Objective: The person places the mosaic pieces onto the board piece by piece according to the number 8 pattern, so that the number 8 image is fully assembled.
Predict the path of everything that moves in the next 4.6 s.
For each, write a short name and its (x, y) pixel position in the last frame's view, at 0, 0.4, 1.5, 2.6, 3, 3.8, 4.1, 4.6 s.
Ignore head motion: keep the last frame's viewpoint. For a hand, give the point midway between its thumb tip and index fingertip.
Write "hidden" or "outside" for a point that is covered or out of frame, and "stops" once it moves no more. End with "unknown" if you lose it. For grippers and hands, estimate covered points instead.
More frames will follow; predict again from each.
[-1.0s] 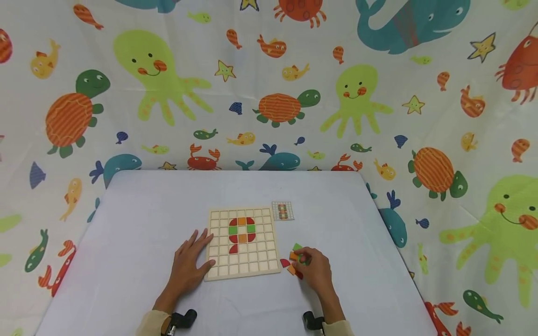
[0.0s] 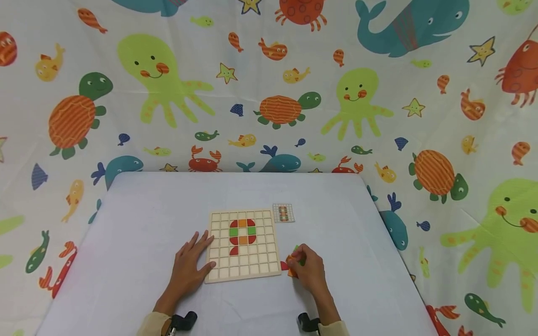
orange square tile: (293, 259) (264, 249) (245, 248) stops
red quarter-circle tile: (284, 266) (284, 266) (284, 266) (284, 266) (284, 265) (267, 251) (254, 246) (252, 248)
right hand: (285, 260) (258, 248) (238, 249) (275, 264) (278, 268) (261, 252) (248, 247) (246, 246)

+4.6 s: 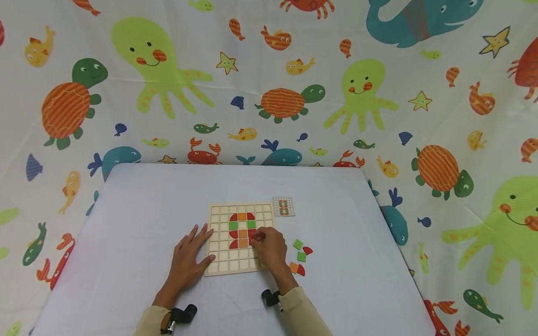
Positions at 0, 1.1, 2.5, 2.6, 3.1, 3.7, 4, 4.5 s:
green square tile: (298, 245) hidden (254, 241) (249, 245) (236, 253) stops
right hand: (246, 241) (283, 236) (249, 242) (244, 245) (230, 254) (227, 255) (242, 253) (286, 251)

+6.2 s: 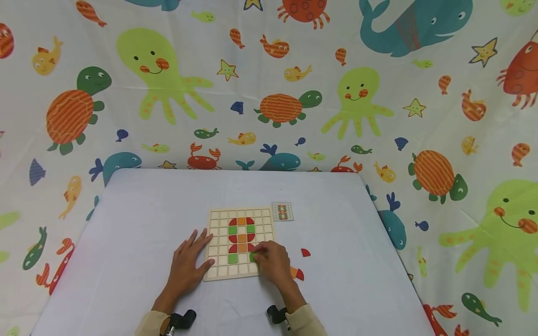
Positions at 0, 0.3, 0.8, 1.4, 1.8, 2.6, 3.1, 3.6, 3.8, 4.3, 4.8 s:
red quarter-circle tile: (305, 253) (305, 253) (305, 253) (305, 253) (305, 252) (262, 257) (235, 266) stops
right hand: (248, 255) (246, 255) (247, 257) (280, 253) (304, 251) (259, 260) (229, 269) (226, 270) (226, 270) (226, 271) (251, 266)

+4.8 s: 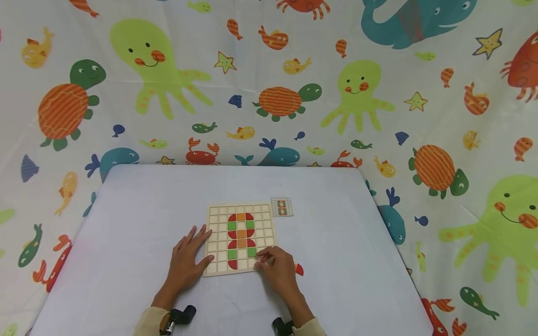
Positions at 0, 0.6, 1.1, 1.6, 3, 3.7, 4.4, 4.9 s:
orange square tile: (292, 267) (293, 267) (288, 262) (256, 264) (243, 264) stops
red quarter-circle tile: (300, 270) (300, 270) (300, 270) (300, 270) (300, 270) (301, 269) (295, 263) (259, 260)
right hand: (251, 262) (287, 268) (280, 264) (248, 264) (251, 267) (292, 270) (285, 266) (256, 259)

